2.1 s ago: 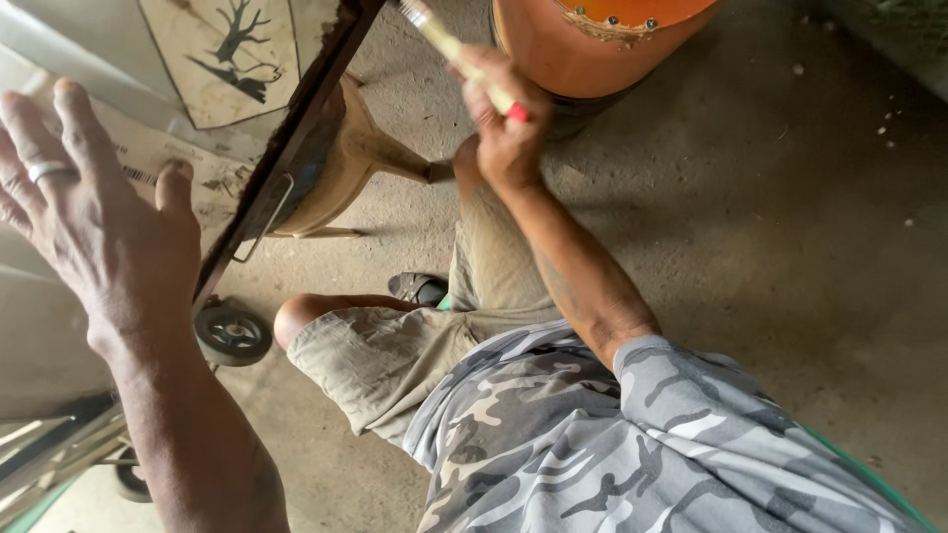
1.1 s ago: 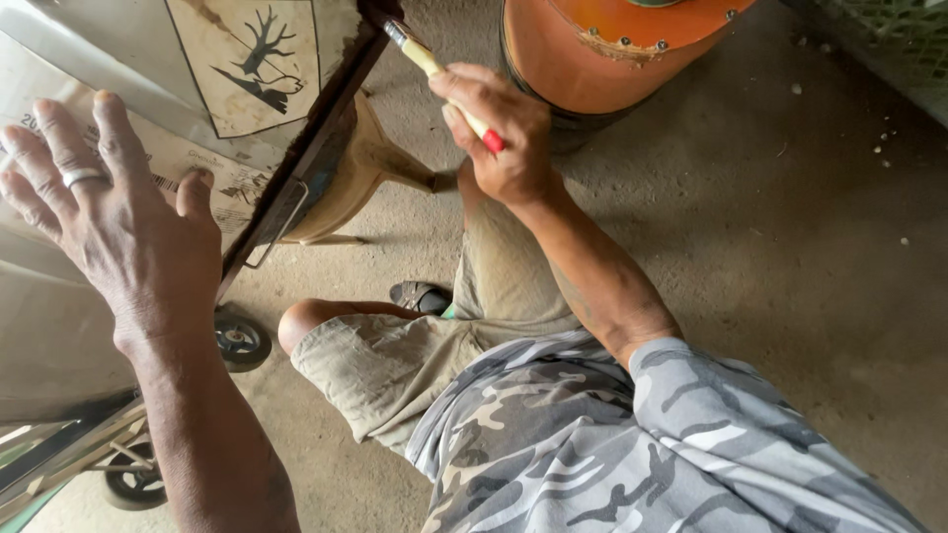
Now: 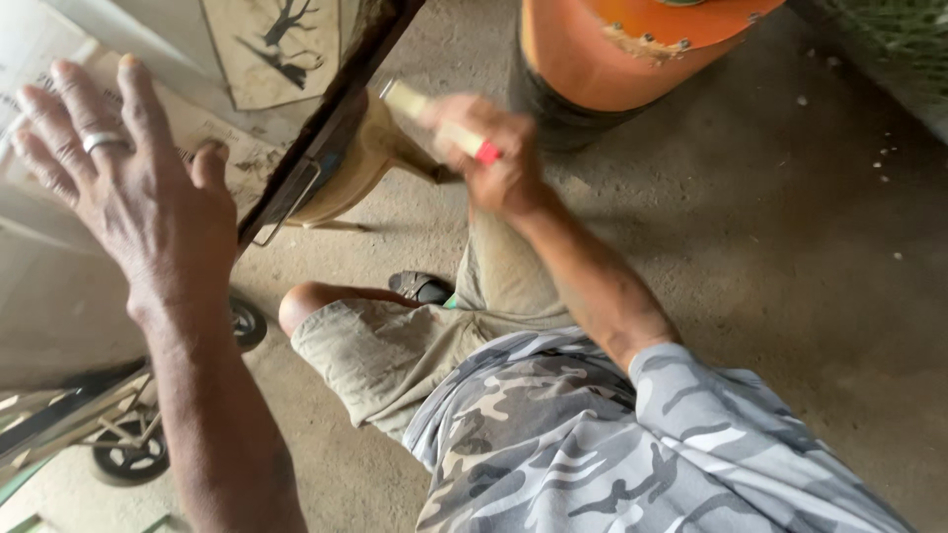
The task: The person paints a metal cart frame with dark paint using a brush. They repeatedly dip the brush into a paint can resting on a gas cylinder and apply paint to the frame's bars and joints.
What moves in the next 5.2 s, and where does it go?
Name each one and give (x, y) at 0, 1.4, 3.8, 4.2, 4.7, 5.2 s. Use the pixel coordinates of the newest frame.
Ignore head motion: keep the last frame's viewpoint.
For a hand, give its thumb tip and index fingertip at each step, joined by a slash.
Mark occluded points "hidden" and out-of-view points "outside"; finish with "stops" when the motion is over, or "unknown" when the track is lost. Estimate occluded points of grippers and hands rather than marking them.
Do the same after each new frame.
paintbrush with cream handle and red tip: (436, 118) (400, 164) (426, 126) (489, 76) (489, 68) (444, 113)
left hand: (223, 151)/(121, 63) (213, 96)/outside outside outside (197, 23)/outside (188, 51)/(180, 31)
right hand: (450, 141)/(434, 149) (413, 175)/(405, 161) (431, 158)/(425, 151) (491, 102)/(478, 88) (489, 99)/(479, 82) (464, 131)/(455, 114)

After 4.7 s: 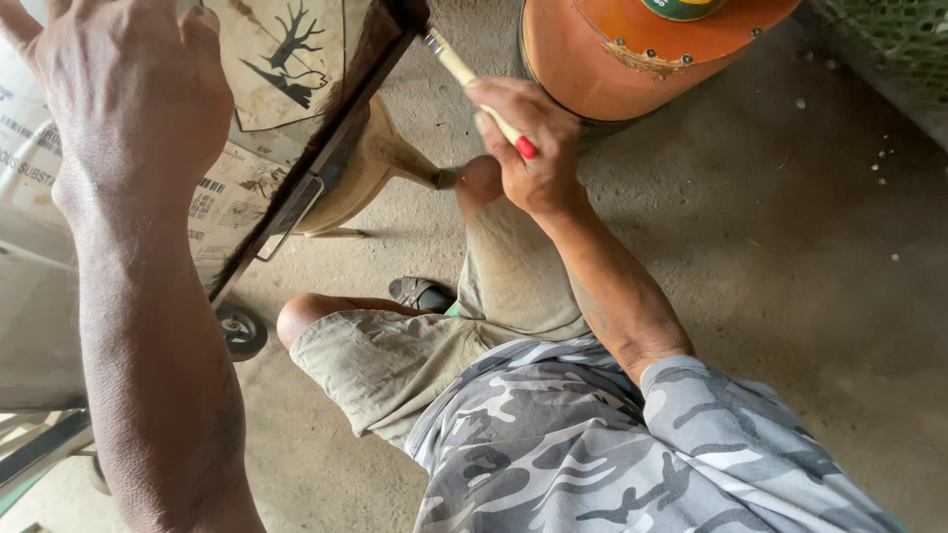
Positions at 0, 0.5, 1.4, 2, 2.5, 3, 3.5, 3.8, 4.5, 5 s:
paintbrush with cream handle and red tip: (474, 86) (429, 129) (400, 174) (425, 99) (431, 95) (401, 112) (396, 112) (389, 110) (411, 88) (425, 75)
left hand: (171, 43)/(171, 10) (163, 70)/(154, 49) (117, 221)/(29, 163) (99, 236)/outside (97, 222)/(35, 198) (100, 211)/(66, 199) (100, 207)/(60, 196) (100, 215)/(58, 198) (101, 213)/(79, 199) (167, 182)/(67, 114)
right hand: (474, 116)/(464, 100) (450, 148)/(441, 130) (425, 172)/(408, 161) (427, 127)/(422, 108) (447, 107)/(432, 85) (423, 139)/(407, 118) (412, 136)/(399, 121) (421, 150)/(403, 142) (416, 95)/(407, 66) (428, 97)/(419, 71)

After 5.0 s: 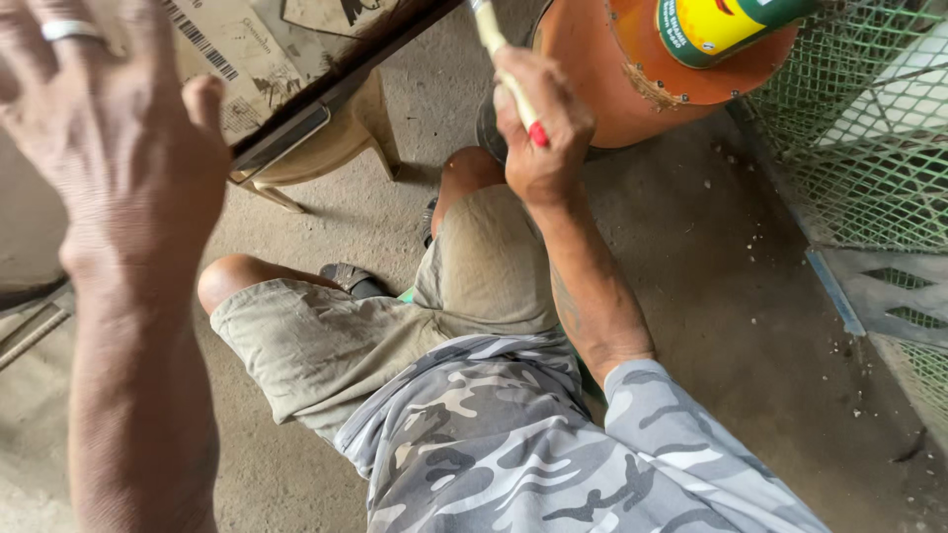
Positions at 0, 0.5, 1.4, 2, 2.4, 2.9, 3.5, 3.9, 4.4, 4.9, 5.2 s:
paintbrush with cream handle and red tip: (504, 65) (506, 54) (441, 140) (494, 113) (450, 145) (504, 90) (432, 127) (526, 60) (855, 45) outside outside
yellow and green paint can: (726, 22) (726, 22) (726, 22) (726, 22) (726, 22) (726, 22) (726, 22) (726, 22) (726, 22) outside outside
left hand: (193, 97)/outside (258, 31)/outside outside (277, 12)/outside (280, 5)/outside outside outside outside (547, 98)/(548, 8) (681, 65)/outside (706, 53)/outside
right hand: (499, 86)/(500, 59) (491, 91)/(489, 70) (462, 155)/(451, 140) (476, 154)/(472, 147) (440, 164)/(441, 159) (492, 121)/(487, 106) (434, 153)/(427, 143) (503, 96)/(500, 78) (860, 62)/(850, 44) outside outside

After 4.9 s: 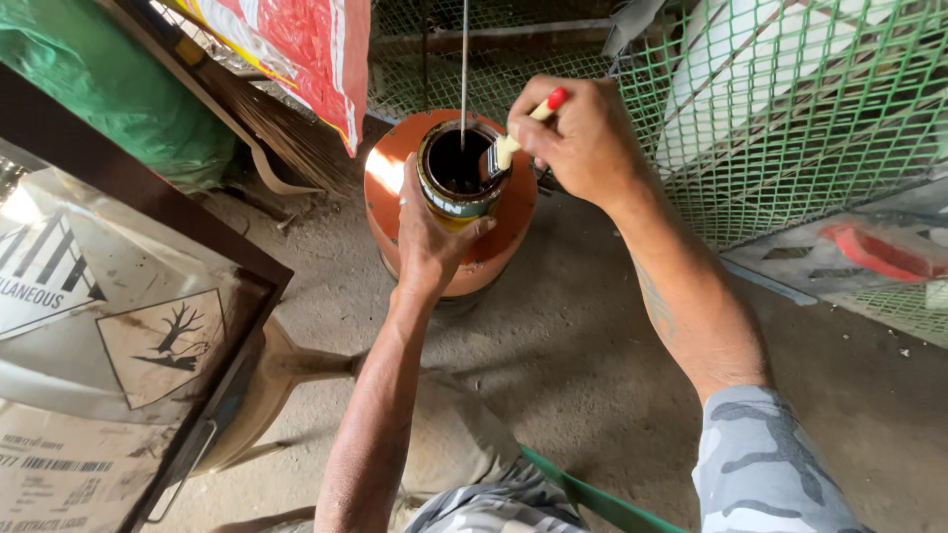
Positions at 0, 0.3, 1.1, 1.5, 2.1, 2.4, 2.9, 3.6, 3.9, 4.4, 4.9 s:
paintbrush with cream handle and red tip: (518, 136) (508, 142) (551, 118) (583, 129) (601, 122) (544, 177) (574, 216) (599, 193) (604, 189) (600, 184) (623, 203)
yellow and green paint can: (461, 175) (464, 169) (473, 176) (463, 179) (467, 181) (468, 182) (468, 178) (480, 173) (486, 181) (487, 173) (499, 172)
left hand: (495, 226)/(427, 155) (503, 219)/(449, 161) (502, 225)/(448, 159) (503, 223)/(444, 158) (500, 226)/(451, 166) (498, 226)/(437, 157) (498, 222)/(432, 148) (511, 227)/(446, 153) stops
right hand: (514, 120)/(519, 129) (497, 134)/(500, 132) (554, 96)/(550, 107) (606, 116)/(596, 126) (621, 112)/(613, 119) (560, 196)/(547, 180) (591, 241)/(568, 227) (640, 205)/(627, 196) (641, 198)/(628, 190) (643, 202)/(631, 184) (659, 209)/(649, 197)

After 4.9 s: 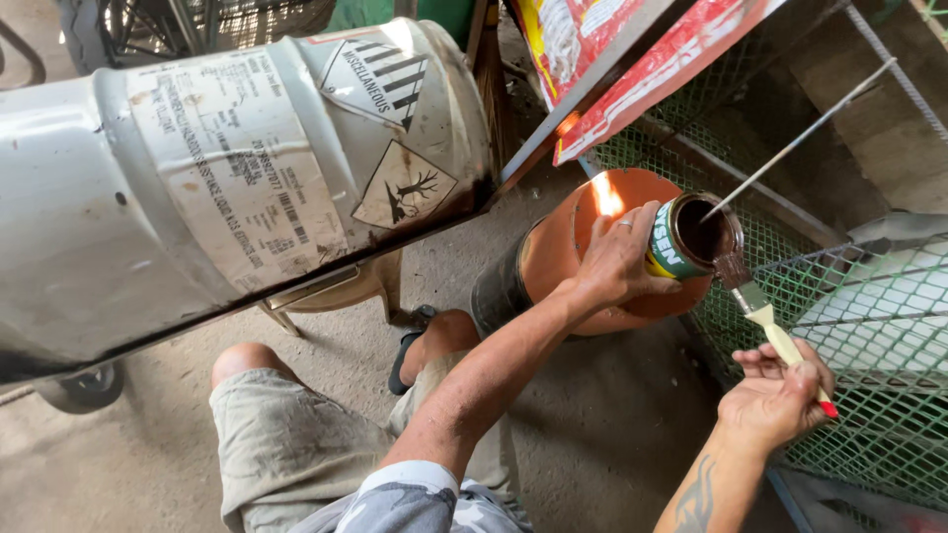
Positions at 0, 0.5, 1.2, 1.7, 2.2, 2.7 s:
paintbrush with cream handle and red tip: (773, 332) (753, 355) outside outside outside outside
left hand: (671, 289)/(655, 200) (508, 256)/(507, 210) (341, 135)/(333, 82) (332, 136)/(330, 98) (336, 69)/outside (366, 69)/outside
right hand: (808, 357)/(801, 341) (790, 412)/(771, 370) outside outside outside outside

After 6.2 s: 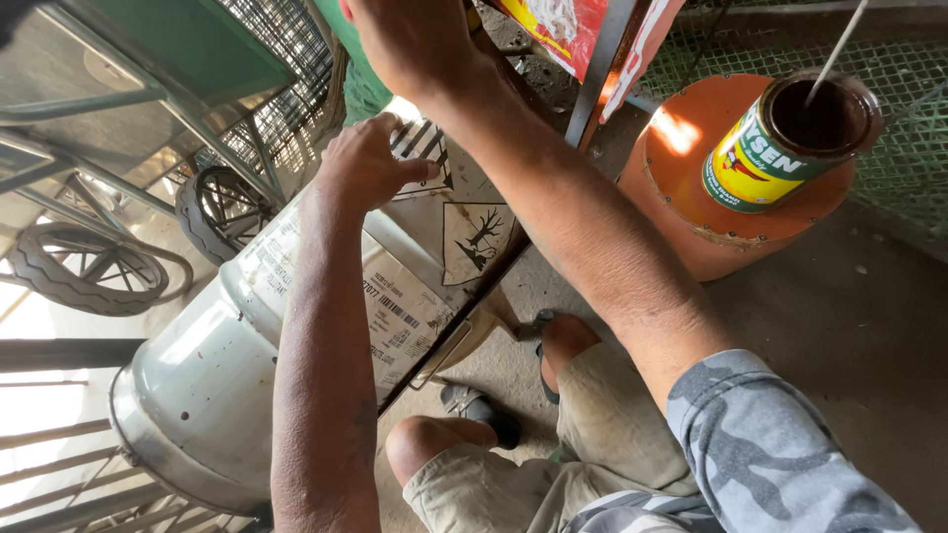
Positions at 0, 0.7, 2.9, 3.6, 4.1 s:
paintbrush with cream handle and red tip: (348, 9) hidden hidden outside outside
left hand: (437, 175)/(397, 133) (442, 183)/(402, 149) (425, 161)/(389, 111) outside (183, 2)/outside
right hand: outside/(375, 32) (380, 42)/(386, 59) outside outside (358, 44)/(337, 12)

